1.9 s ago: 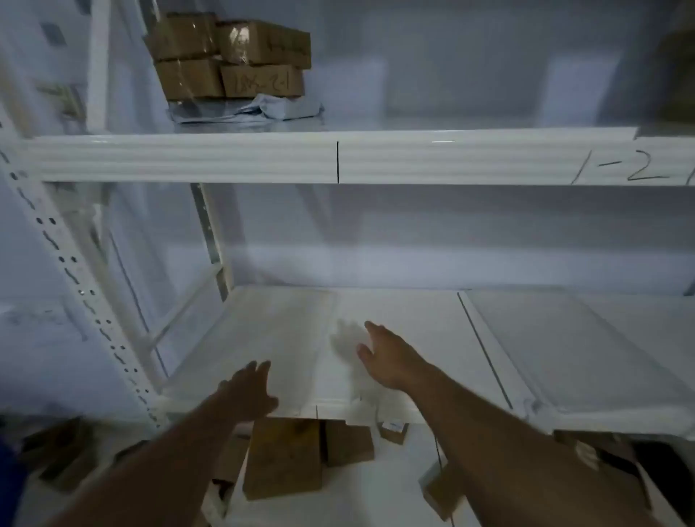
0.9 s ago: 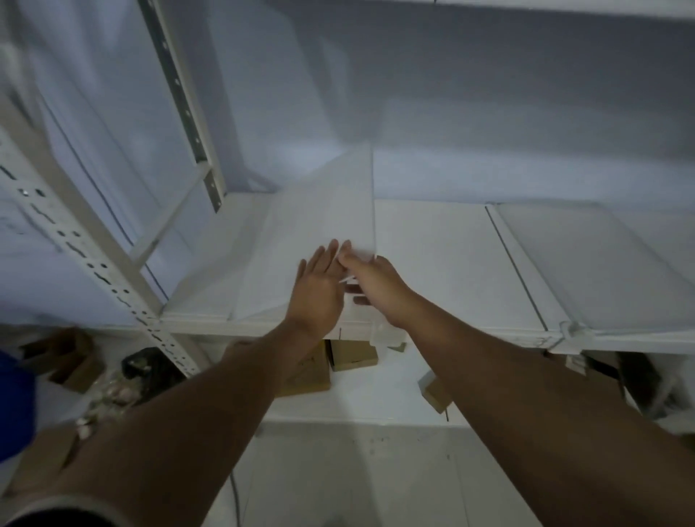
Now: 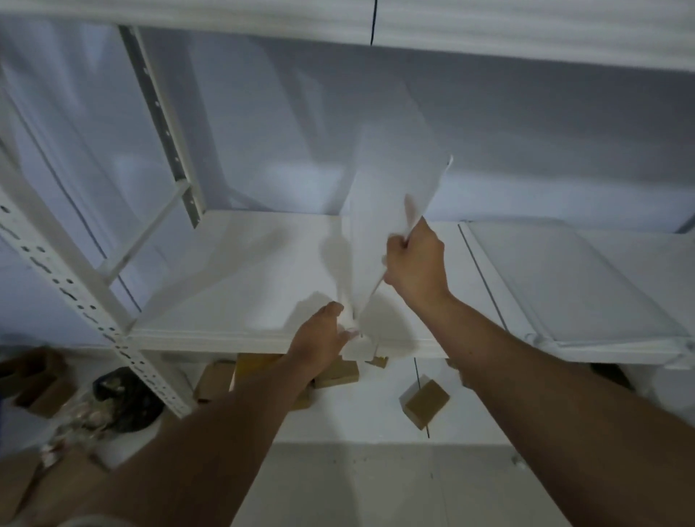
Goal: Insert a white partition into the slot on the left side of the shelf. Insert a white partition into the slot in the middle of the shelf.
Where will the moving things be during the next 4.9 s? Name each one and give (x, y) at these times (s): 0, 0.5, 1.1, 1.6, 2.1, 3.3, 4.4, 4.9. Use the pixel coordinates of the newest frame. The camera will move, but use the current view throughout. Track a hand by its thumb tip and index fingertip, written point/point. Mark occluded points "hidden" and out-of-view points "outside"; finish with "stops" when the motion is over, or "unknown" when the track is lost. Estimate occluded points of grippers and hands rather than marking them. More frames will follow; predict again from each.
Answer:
translucent white partition panel: (391, 196) (397, 205) (388, 207) (390, 203) (373, 197) (334, 216) stops
left hand: (356, 329)/(343, 303) (363, 337)/(355, 348) (365, 339)/(361, 345) (377, 326)/(365, 338) (370, 310)/(373, 318) (529, 325)/(516, 313) (589, 327)/(568, 309) (576, 326)/(532, 297)
right hand: (399, 236)/(409, 200) (397, 251)/(407, 215) (390, 258)/(399, 221) (388, 259)/(396, 234) (370, 265)/(380, 234) (537, 265)/(532, 253) (611, 278)/(609, 272) (651, 317)/(650, 315)

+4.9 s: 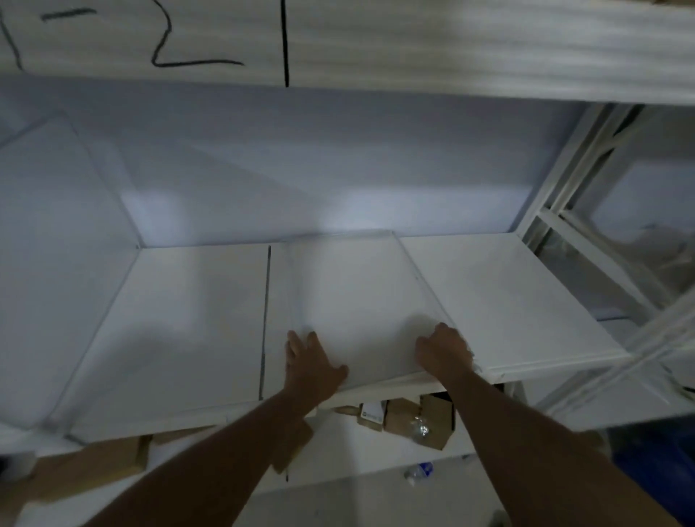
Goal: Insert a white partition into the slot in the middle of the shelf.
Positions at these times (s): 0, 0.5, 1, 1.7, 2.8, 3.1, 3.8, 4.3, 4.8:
translucent white partition panel: (364, 304) (366, 304) (350, 248) (315, 245) (307, 241) (304, 238) (293, 243) (291, 248) (290, 249)
left hand: (346, 366)/(310, 333) (364, 374)/(318, 330) (334, 368)/(317, 317) (295, 401)/(295, 398) (296, 378)/(297, 378) (294, 384)/(296, 386) (296, 393)/(294, 374) (293, 391)/(295, 390) (290, 391)/(291, 387)
right hand: (426, 344)/(436, 338) (439, 332)/(456, 325) (380, 286)/(386, 262) (311, 327)/(314, 323) (298, 333)/(302, 325) (293, 334)/(299, 320) (290, 345)/(295, 322) (292, 351)/(295, 376) (292, 357)/(294, 380)

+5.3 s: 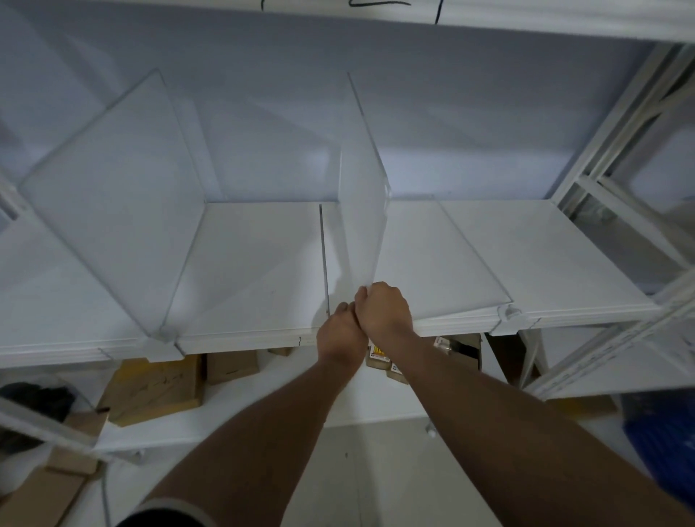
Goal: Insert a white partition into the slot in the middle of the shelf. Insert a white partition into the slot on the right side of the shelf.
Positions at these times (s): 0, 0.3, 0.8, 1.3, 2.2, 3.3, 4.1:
translucent white partition panel: (424, 254) (424, 254) (424, 254) (437, 251) (491, 204) (558, 191) (556, 187)
left hand: (360, 317)/(358, 315) (363, 315)/(361, 313) (463, 318)/(459, 297) (470, 311)/(422, 277) (460, 285)/(448, 258) (532, 306)/(528, 315) (532, 307)/(529, 315)
right hand: (367, 286)/(367, 305) (363, 295)/(367, 313) (479, 276)/(474, 260) (490, 277)/(489, 276) (552, 213)/(543, 208) (573, 251)/(559, 235) (571, 249)/(557, 233)

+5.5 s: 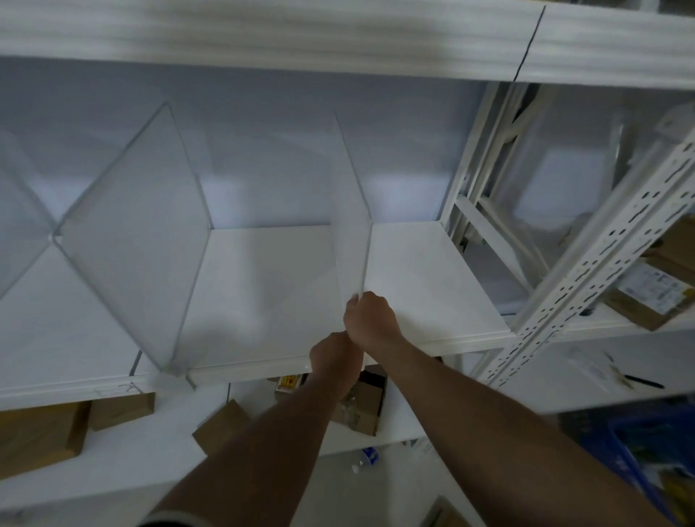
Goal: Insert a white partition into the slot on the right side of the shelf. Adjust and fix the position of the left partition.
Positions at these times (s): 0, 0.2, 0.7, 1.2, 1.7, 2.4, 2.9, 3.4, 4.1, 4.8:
translucent white partition panel: (17, 223) (17, 223) (17, 223) (17, 223) (17, 223) (17, 223) outside outside outside outside
left hand: (347, 351)/(347, 355) (347, 353)/(348, 356) (305, 343)/(306, 347) (103, 398)/(95, 372) outside outside outside outside outside outside
right hand: (359, 297)/(358, 307) (359, 294)/(358, 306) (335, 355)/(346, 360) (176, 376)/(194, 335) outside outside outside outside outside outside

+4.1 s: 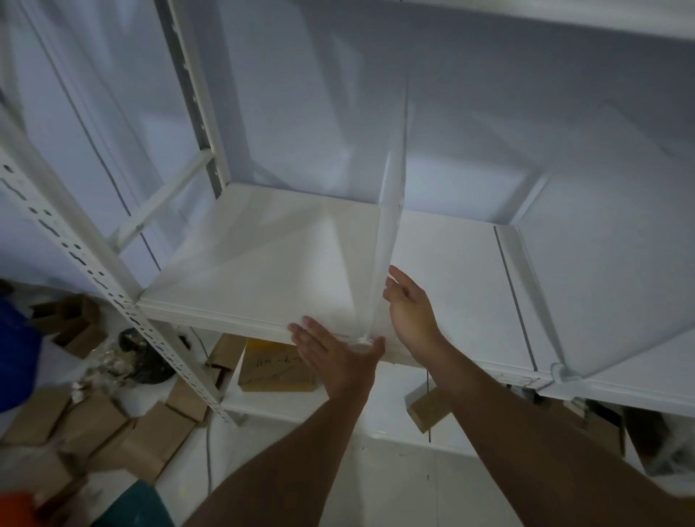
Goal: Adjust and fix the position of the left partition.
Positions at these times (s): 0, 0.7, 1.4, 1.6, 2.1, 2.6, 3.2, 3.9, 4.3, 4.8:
translucent white partition panel: (389, 212) (393, 209) (369, 205) (353, 199) (346, 197) (346, 207) (347, 215) (363, 213) stops
left hand: (388, 332)/(304, 318) (370, 337)/(364, 342) (350, 340)/(344, 337) (332, 332)/(327, 331) (303, 333)/(310, 330) (309, 346)/(312, 334) (318, 341)/(312, 330) (328, 345)/(323, 338) (315, 302)/(322, 309) (335, 351)/(329, 333)
right hand: (389, 283)/(386, 267) (363, 315)/(376, 293) (342, 315)/(353, 298) (323, 310)/(335, 295) (310, 314)/(317, 305) (308, 317)/(308, 307) (308, 322)/(311, 317) (323, 326)/(324, 315) (332, 319)/(333, 310) (327, 327)/(333, 323)

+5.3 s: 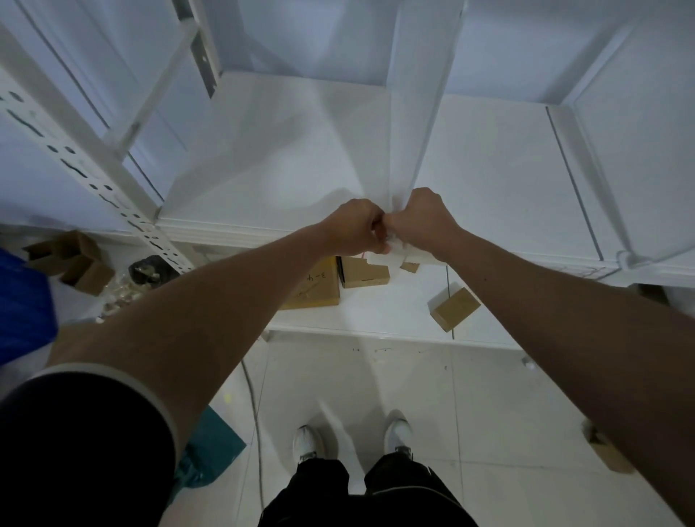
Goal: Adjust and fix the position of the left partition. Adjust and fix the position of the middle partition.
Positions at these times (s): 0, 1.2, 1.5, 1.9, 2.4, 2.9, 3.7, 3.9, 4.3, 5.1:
translucent white partition panel: (420, 87) (383, 93) (387, 75) (372, 81) (373, 60) stops
translucent white partition panel: (641, 130) (641, 130) (641, 130) (641, 130) (641, 130) (641, 130) (645, 117) (642, 117) (641, 112) (633, 106)
left hand: (386, 249)/(379, 241) (357, 244)/(355, 237) (362, 243)/(357, 238) (355, 254)/(348, 259) (452, 263)/(447, 257) outside outside outside outside outside
right hand: (384, 230)/(393, 225) (355, 222)/(370, 219) (358, 205)/(365, 190) (351, 228)/(363, 204) (448, 241)/(440, 204) (683, 297)/(668, 289) (662, 268)/(652, 265) (657, 268)/(649, 260) (655, 268)/(650, 266) (647, 263)/(640, 257)

